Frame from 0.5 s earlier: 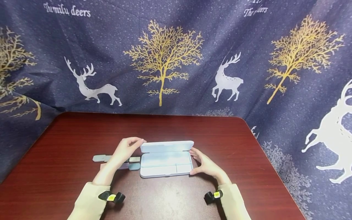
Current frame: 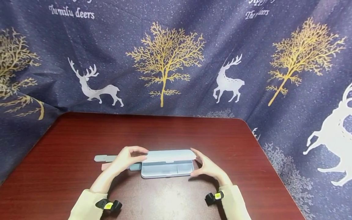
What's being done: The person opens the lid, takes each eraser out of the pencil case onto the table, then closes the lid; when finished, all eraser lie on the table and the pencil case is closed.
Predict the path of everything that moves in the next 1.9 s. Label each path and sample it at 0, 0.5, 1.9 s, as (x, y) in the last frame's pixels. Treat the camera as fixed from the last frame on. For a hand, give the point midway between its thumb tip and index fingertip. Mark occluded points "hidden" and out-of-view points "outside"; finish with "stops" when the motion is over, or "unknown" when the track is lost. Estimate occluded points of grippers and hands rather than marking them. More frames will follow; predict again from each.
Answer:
left hand: (146, 156) (146, 160) (148, 164)

